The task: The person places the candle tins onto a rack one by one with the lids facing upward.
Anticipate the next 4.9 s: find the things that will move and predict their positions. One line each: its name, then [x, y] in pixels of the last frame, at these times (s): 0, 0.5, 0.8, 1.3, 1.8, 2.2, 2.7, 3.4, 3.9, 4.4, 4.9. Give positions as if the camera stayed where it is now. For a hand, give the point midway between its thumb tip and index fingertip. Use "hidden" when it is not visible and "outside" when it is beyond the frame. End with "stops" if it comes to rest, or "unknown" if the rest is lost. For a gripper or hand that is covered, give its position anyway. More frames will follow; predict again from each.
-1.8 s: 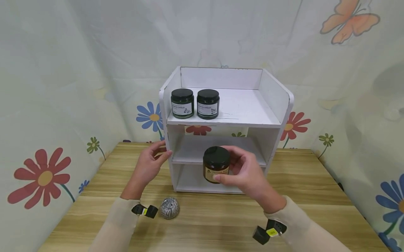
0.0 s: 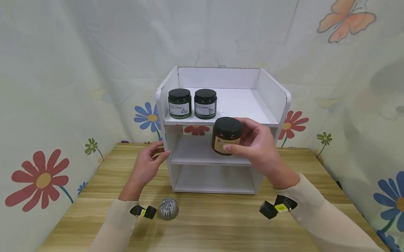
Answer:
amber candle jar with black lid and tan label: [227, 136] [230, 125] [231, 119] [232, 112] [233, 107] [234, 104] stops
right hand: [221, 133] [224, 122] [225, 116] [225, 109] [226, 104] [226, 101] [225, 100] [225, 103] [226, 104] [227, 104] [227, 101]

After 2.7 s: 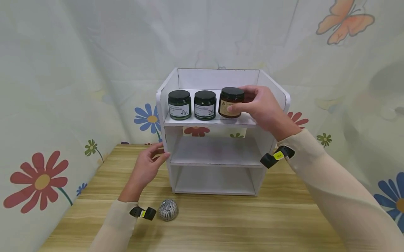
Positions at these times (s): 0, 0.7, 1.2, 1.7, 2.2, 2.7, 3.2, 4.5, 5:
right hand: [225, 101] [225, 104] [225, 105] [226, 105] [227, 102] [233, 101] [240, 104] [212, 168] [200, 182]

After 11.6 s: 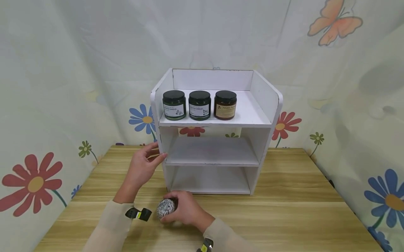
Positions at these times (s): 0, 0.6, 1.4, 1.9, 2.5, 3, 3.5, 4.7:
small patterned silver candle tin: [167, 209] [168, 208] [173, 204] [176, 202] [179, 197] [180, 197] [181, 195] [182, 189]
right hand: [160, 206] [161, 206] [166, 203] [170, 201] [173, 196] [175, 197] [174, 193] [179, 186]

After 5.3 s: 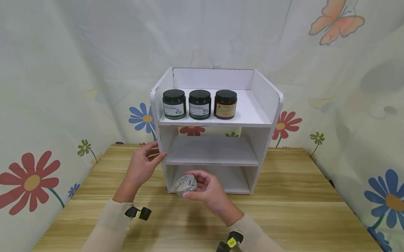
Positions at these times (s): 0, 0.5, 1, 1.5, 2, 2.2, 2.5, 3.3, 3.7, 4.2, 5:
small patterned silver candle tin: [186, 186] [189, 183] [191, 183] [195, 182] [198, 180] [199, 179] [202, 178] [211, 173] [213, 171] [218, 168] [231, 154]
right hand: [181, 183] [185, 182] [187, 181] [190, 181] [193, 177] [194, 178] [197, 176] [206, 171] [208, 170] [212, 166] [226, 153]

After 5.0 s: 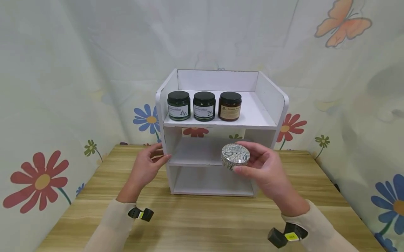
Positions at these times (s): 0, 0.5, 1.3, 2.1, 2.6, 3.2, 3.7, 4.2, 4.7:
small patterned silver candle tin: [235, 156] [244, 146] [253, 130] [254, 121] [255, 119] [255, 118] [253, 117] [254, 115] [253, 113]
right hand: [230, 154] [239, 144] [247, 130] [250, 120] [250, 118] [255, 116] [249, 115] stops

